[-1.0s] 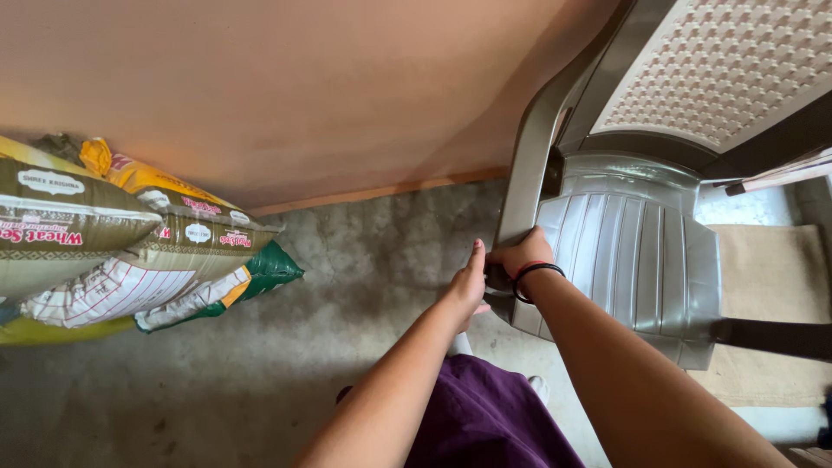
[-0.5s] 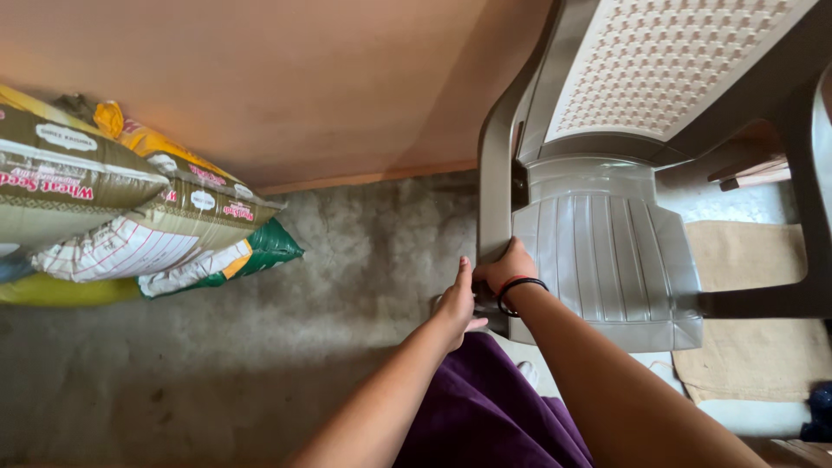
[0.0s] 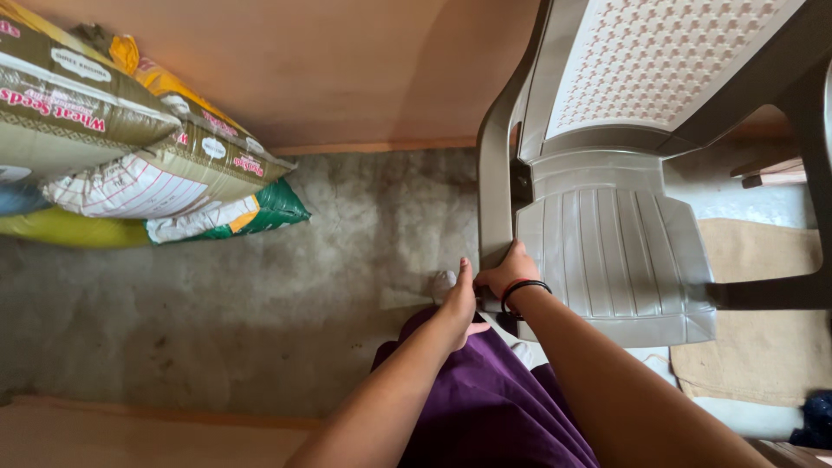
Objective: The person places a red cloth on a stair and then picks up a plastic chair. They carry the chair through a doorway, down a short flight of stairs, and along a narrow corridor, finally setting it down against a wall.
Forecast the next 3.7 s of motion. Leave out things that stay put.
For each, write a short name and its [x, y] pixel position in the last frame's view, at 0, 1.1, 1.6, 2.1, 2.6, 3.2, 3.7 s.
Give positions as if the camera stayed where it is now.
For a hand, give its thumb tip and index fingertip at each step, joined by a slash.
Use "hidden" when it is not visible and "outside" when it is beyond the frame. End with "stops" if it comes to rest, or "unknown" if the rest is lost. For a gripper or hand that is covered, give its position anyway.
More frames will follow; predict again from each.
grey-brown plastic armchair with white woven back: [608, 169] [644, 155] [649, 130] [649, 130] [652, 125] [638, 156] [638, 156]
left hand: [463, 259]/[472, 275] [539, 62]/[521, 65] outside outside outside [495, 26]/[476, 9] [369, 74]/[357, 62]
right hand: [476, 279]/[514, 250] [602, 55]/[638, 2] outside outside outside [532, 2]/outside [387, 57]/[435, 35]

